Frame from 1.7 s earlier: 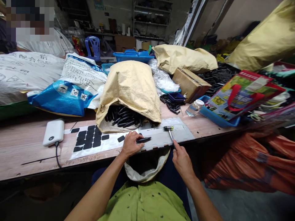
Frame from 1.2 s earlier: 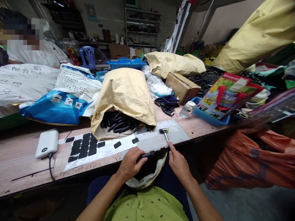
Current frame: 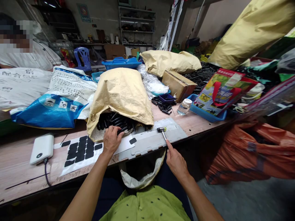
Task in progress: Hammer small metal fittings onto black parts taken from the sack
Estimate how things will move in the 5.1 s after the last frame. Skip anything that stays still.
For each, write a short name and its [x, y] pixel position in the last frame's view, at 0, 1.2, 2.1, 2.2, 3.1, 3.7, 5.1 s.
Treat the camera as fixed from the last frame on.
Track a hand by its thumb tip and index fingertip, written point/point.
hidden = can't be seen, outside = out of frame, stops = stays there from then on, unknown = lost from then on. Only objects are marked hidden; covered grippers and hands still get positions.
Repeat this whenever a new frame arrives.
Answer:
small mallet with metal shaft: [165, 139] [148, 154] [167, 139] [168, 139] [167, 137] [167, 137] [163, 145]
black plastic part: [121, 131] [137, 144] [139, 144] [139, 144] [139, 170] hidden hidden
black plastic part: hidden hidden hidden hidden hidden [132, 128] [139, 143]
left hand: [123, 132]/[121, 130] [139, 145]/[139, 143] [140, 146]/[139, 141] [140, 146]/[140, 142] [138, 171]/[138, 170] [136, 128]/[133, 131] [140, 144]/[139, 142]
right hand: [169, 151]/[167, 140] [153, 168]/[151, 154] [171, 149]/[170, 140] [172, 148]/[170, 140] [170, 150]/[170, 140] [170, 150]/[170, 140] [166, 159]/[164, 148]

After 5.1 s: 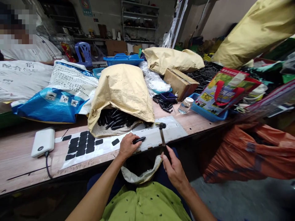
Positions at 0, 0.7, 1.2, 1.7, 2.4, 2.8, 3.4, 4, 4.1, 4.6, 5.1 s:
small mallet with metal shaft: [164, 142] [151, 149] [166, 138] [168, 136] [168, 135] [168, 136] [168, 135] [169, 138] [163, 141] [148, 153] [153, 148]
black plastic part: hidden hidden hidden hidden hidden hidden [126, 131] [140, 139] stops
left hand: [140, 141]/[140, 139] [140, 142]/[141, 140] [140, 142]/[140, 139] [143, 144]/[142, 142] [139, 170]/[140, 167] [123, 131]/[123, 129] [126, 134]/[124, 132] [140, 141]/[139, 138] stops
right hand: [166, 156]/[165, 146] [159, 163]/[154, 150] [172, 150]/[170, 140] [174, 148]/[172, 139] [173, 148]/[172, 139] [173, 148]/[172, 139] [173, 148]/[172, 139] [171, 149]/[172, 140] [167, 154]/[166, 144] [155, 165]/[152, 152] [158, 161]/[156, 150]

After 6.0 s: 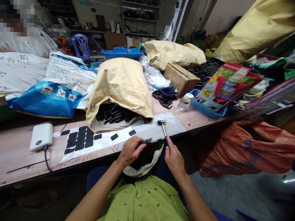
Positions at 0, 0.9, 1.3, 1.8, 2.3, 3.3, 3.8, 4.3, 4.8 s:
small mallet with metal shaft: [165, 133] [165, 132] [165, 132] [166, 132] [168, 133] [150, 145] [159, 139] [161, 135] [161, 135]
black plastic part: hidden hidden hidden [130, 126] [139, 136] [139, 136] [139, 136] [139, 136] [143, 161]
left hand: [144, 145]/[145, 142] [143, 167]/[146, 166] [119, 118]/[116, 114] [130, 127]/[128, 126] [140, 138]/[139, 135] [139, 139]/[139, 135] [139, 139]/[139, 136] [140, 138]/[139, 135] [143, 162]/[144, 162]
right hand: [168, 147]/[168, 137] [169, 147]/[168, 137] [169, 147]/[168, 137] [169, 147]/[169, 137] [170, 146]/[170, 139] [156, 158]/[154, 146] [163, 153]/[163, 142] [165, 151]/[164, 140] [165, 151]/[164, 140]

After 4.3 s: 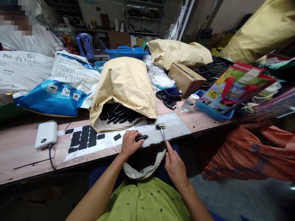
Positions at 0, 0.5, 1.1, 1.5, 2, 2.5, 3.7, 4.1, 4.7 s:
small mallet with metal shaft: [164, 137] [164, 137] [164, 137] [164, 137] [164, 137] [165, 137] [152, 148] [158, 143] [166, 136]
black plastic part: [142, 138] [146, 163] hidden hidden hidden hidden hidden hidden hidden
black plastic part: hidden hidden hidden hidden [115, 122] [141, 137] [139, 136] [140, 136] [141, 137]
left hand: [143, 139]/[142, 136] [146, 164]/[147, 164] [139, 148]/[139, 150] [113, 118]/[111, 119] [117, 125]/[116, 124] [142, 139]/[141, 135] [141, 137]/[141, 135] [141, 138]/[141, 135] [142, 139]/[142, 137]
right hand: [168, 153]/[167, 142] [168, 153]/[167, 142] [168, 153]/[167, 142] [169, 154]/[167, 142] [169, 154]/[168, 142] [169, 154]/[168, 142] [155, 161]/[154, 152] unknown

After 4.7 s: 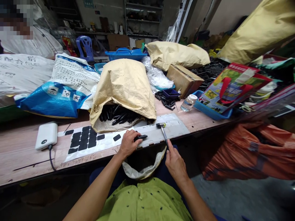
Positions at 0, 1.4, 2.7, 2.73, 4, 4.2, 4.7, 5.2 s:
small mallet with metal shaft: [165, 136] [165, 137] [155, 146] [154, 147] [167, 135] stops
black plastic part: hidden [153, 120] [142, 137] [141, 137] [143, 137] [143, 138] [149, 158] hidden
left hand: [142, 140]/[142, 137] [152, 120]/[151, 122] [142, 139]/[142, 136] [142, 139]/[142, 136] [142, 138]/[142, 137] [143, 139]/[142, 137] [146, 159]/[147, 156] [135, 160]/[136, 157]
right hand: [169, 151]/[168, 140] [169, 152]/[168, 140] [160, 156]/[159, 145] [159, 157]/[157, 146] [172, 148]/[171, 138] stops

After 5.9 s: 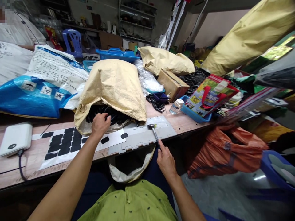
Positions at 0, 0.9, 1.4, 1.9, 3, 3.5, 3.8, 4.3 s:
black plastic part: hidden [107, 119] [132, 138] [132, 138] [132, 138] [141, 156] hidden hidden
left hand: [110, 117]/[108, 116] [111, 121]/[108, 121] [134, 139]/[132, 136] [133, 139]/[133, 136] [132, 140]/[132, 137] [139, 156]/[141, 154] [129, 162]/[128, 164] [130, 166]/[131, 163]

